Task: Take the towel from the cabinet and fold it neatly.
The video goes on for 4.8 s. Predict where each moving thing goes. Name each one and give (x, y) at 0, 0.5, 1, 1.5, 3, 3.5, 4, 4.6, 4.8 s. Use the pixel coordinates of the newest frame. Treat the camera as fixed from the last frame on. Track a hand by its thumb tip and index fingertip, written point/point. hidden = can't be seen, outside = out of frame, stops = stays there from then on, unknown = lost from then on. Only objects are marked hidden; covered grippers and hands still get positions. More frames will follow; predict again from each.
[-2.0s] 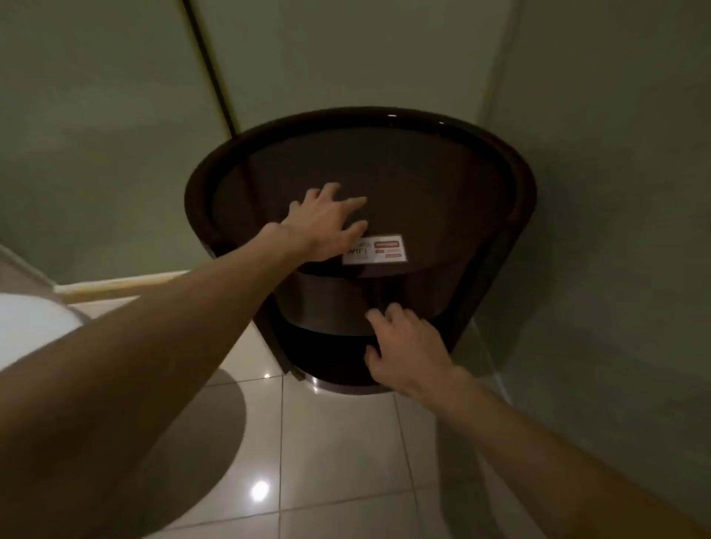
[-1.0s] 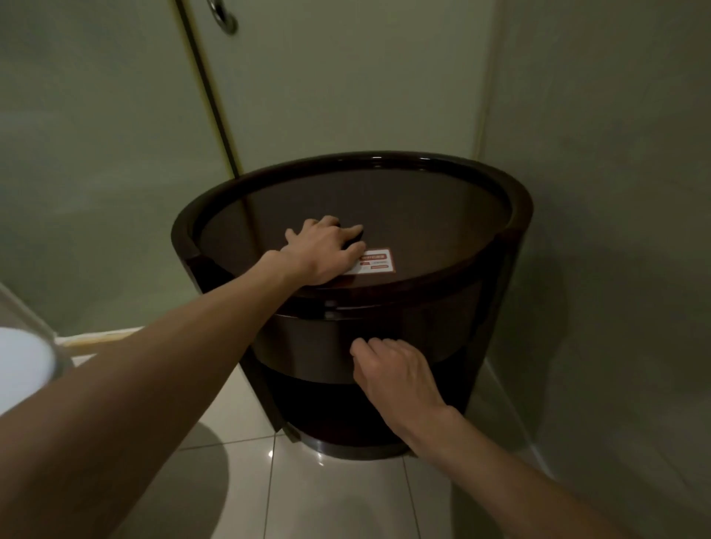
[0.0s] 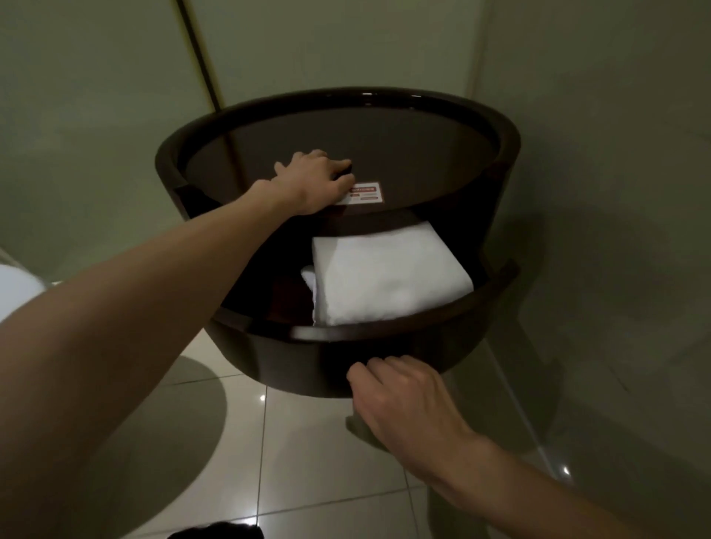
dark wooden cabinet drawer: (361, 339) (358, 358) (357, 362) (358, 363) (348, 364) stops
white folded towel: (387, 275) (387, 275) (387, 275) (387, 275) (380, 295) (377, 212) (370, 105) (324, 155) (330, 163)
left hand: (351, 176)/(348, 161) (368, 202)/(366, 185) (368, 206)/(370, 185) (367, 207)/(371, 185) (370, 332)/(385, 235) (370, 194)/(375, 166) (330, 27)/outside (302, 172)/(299, 126) (308, 199)/(317, 153)
right hand: (370, 397)/(367, 398) (377, 414)/(372, 421) (378, 419)/(370, 424) (371, 435)/(366, 434) (389, 292)/(379, 279) (401, 238)/(399, 187) (398, 77)/(394, 35) (351, 208)/(353, 161) (344, 188)/(340, 150)

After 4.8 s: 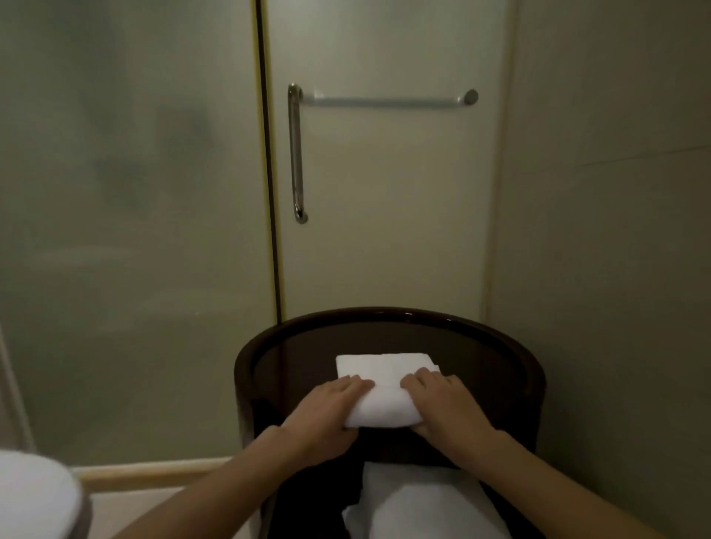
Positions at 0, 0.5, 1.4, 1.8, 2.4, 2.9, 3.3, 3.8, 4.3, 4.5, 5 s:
white folded towel: (386, 389) (392, 391) (400, 388) stops
white folded towel: (424, 505) (424, 505) (424, 505) (424, 505) outside outside outside (461, 497) (458, 438) (446, 392) (399, 291)
left hand: (367, 423)/(376, 380) (395, 405)/(400, 376) (399, 415)/(409, 387) (400, 438)/(405, 402) (400, 440)/(405, 401) outside/(438, 531) outside/(453, 491) (437, 451)/(447, 426) (421, 400)/(424, 371) (412, 356)/(420, 329) (376, 277)/(377, 254)
right hand: (398, 413)/(395, 378) (403, 409)/(399, 376) (435, 438)/(418, 400) outside outside outside (454, 515)/(457, 510) (477, 493)/(461, 440) (468, 422)/(467, 395) (463, 375)/(460, 352) (417, 288)/(419, 263)

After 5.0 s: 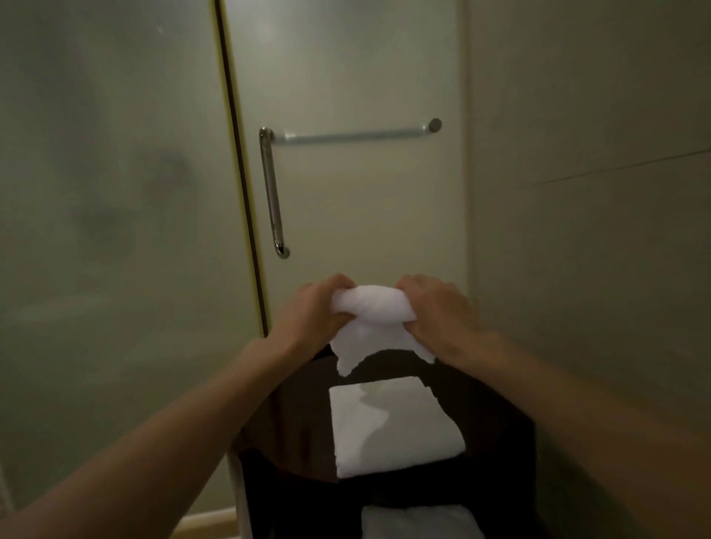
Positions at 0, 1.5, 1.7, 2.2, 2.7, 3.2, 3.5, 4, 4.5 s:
white folded towel: (378, 325) (380, 410) (382, 409) (383, 417) (386, 426) stops
white folded towel: (420, 523) (420, 523) (420, 523) (420, 523) (420, 523) outside outside outside outside
left hand: (354, 312)/(353, 289) (365, 410)/(368, 373) (380, 404)/(387, 375) (380, 414)/(385, 388) (395, 425)/(388, 390) (394, 429)/(388, 390) (395, 430)/(388, 390) (395, 428)/(387, 390) (395, 415)/(395, 390)
right hand: (396, 319)/(395, 294) (384, 425)/(391, 389) (389, 417)/(388, 378) (394, 423)/(394, 390) outside outside outside outside (412, 489)/(390, 458)

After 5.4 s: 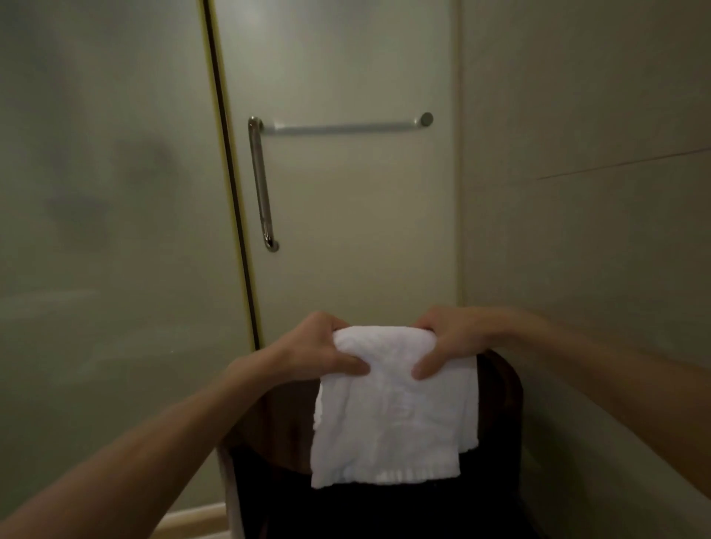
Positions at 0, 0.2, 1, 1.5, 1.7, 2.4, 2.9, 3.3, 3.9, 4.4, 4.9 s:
dark wooden cabinet drawer: (383, 525) (383, 525) (383, 525) (383, 525) (383, 525) (383, 525) (383, 525) (383, 525) outside outside outside
white folded towel: (392, 407) (384, 375) (359, 294) (371, 363) (372, 368) (379, 380) (381, 380) stops
left hand: (365, 368)/(354, 359) (359, 338)/(350, 327) (341, 280)/(332, 259) (344, 393)/(348, 350) (362, 386)/(364, 345) (373, 391)/(372, 356) (390, 378)/(390, 350) (388, 383)/(384, 357) stops
right hand: (408, 373)/(409, 356) (396, 342)/(402, 324) (387, 272)/(389, 253) (396, 385)/(385, 357) (390, 402)/(383, 369) (385, 402)/(379, 359) (385, 404)/(381, 368) (406, 422)/(399, 383) outside outside outside

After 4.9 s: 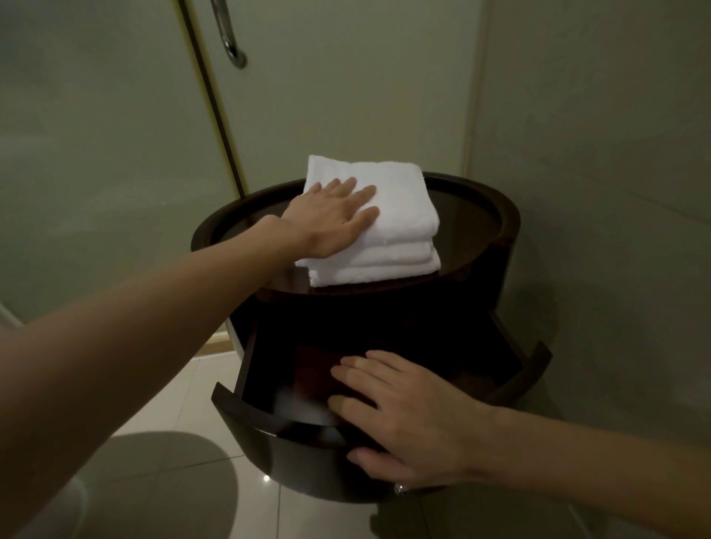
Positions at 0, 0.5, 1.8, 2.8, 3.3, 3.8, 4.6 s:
dark wooden cabinet drawer: (375, 431) (371, 401) (360, 345) (359, 336) stops
left hand: (372, 207)/(373, 183) (371, 207)/(372, 183) (371, 208)/(371, 183) (371, 209)/(372, 183) (364, 202)/(365, 178) (320, 177)/(312, 161) (319, 193)/(329, 218)
right hand: (352, 446)/(339, 396) (348, 401)/(339, 355) (344, 333)/(325, 302) (344, 319)/(328, 303) (339, 318)/(336, 308) (359, 209)/(357, 178) (405, 186)/(402, 210)

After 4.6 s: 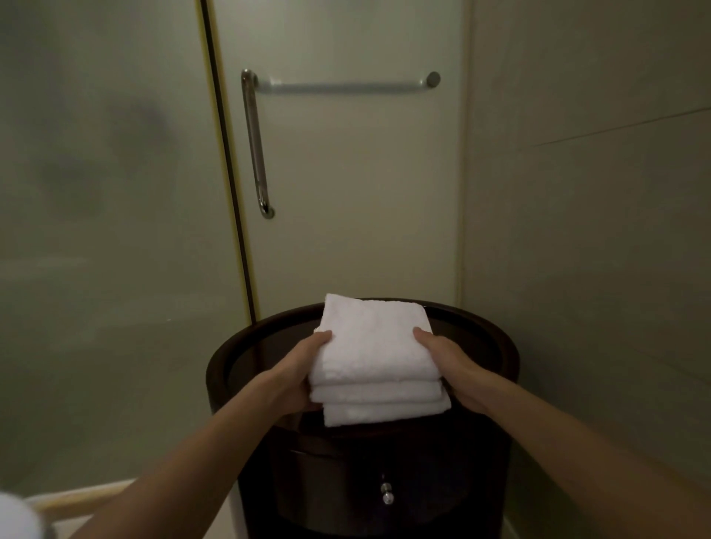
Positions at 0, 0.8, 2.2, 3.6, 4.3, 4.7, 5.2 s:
white folded towel: (384, 411) (399, 423) (393, 432) (405, 430) (412, 353) (400, 60) hidden
white folded towel: (378, 391) (400, 403) (399, 425) (421, 420) (416, 280) outside hidden
white folded towel: (375, 340) (388, 342) (388, 351) (394, 348) (388, 290) (373, 115) outside
left hand: (335, 333)/(341, 353) (349, 334)/(347, 352) (363, 449)/(370, 360) (357, 432)/(374, 348) (350, 358)/(364, 268) (349, 169)/(352, 88) outside
right hand: (412, 328)/(409, 346) (426, 336)/(422, 351) (431, 446)/(400, 364) (430, 449)/(411, 356) (422, 347)/(400, 272) (409, 142)/(382, 69) outside

